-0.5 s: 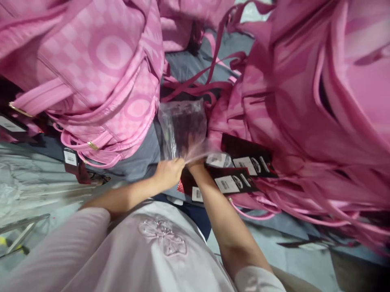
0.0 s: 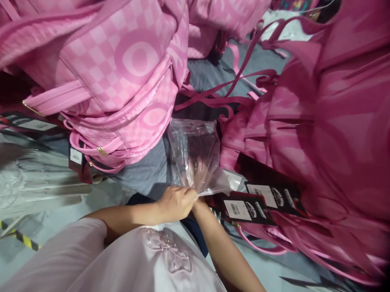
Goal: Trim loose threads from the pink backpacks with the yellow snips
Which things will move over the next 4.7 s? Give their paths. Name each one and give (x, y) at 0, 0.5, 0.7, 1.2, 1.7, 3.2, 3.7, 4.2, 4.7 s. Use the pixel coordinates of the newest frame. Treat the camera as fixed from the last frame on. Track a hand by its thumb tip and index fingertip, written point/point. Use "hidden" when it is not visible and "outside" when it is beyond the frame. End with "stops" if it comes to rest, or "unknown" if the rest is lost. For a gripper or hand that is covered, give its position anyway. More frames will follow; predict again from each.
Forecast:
clear plastic bag: (195, 156) (193, 154) (194, 152) (200, 113) (224, 126) stops
yellow-green snips: hidden hidden (197, 193) (209, 210) (293, 254) hidden hidden hidden outside
pink patterned backpack: (353, 97) (353, 97) (353, 97) (353, 97) hidden hidden (152, 223) (167, 264) (176, 255)
left hand: (195, 198)/(192, 198) (181, 182)/(184, 180) (193, 184)/(199, 165) (199, 139)/(208, 125) unknown

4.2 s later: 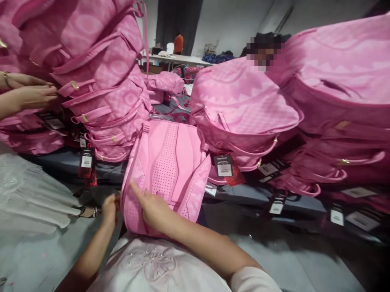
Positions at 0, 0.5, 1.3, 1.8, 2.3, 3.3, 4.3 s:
yellow-green snips: hidden (189, 177) (201, 190) (226, 181) (202, 176) (243, 155) (221, 177)
pink patterned backpack: (166, 177) (168, 172) (173, 161) (174, 159) (170, 160) (176, 159) (169, 153)
right hand: (144, 204)/(132, 181) (178, 170)/(185, 155) (198, 183)/(208, 173) (216, 169)/(215, 164) (204, 169)/(198, 167) (224, 144)/(220, 144) (208, 166)/(207, 173)

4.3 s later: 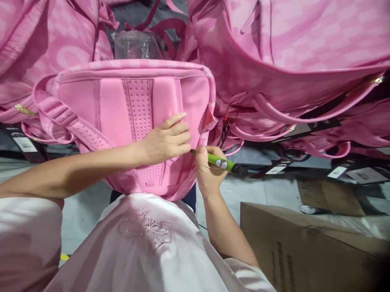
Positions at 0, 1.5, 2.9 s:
yellow-green snips: (218, 162) (226, 235) (147, 177)
pink patterned backpack: (137, 126) (164, 200) (149, 171)
left hand: (184, 142)/(183, 148) (150, 200)/(136, 171) (139, 146)/(150, 115)
right hand: (200, 144)/(197, 153) (162, 205)/(161, 158) (136, 168)/(128, 160)

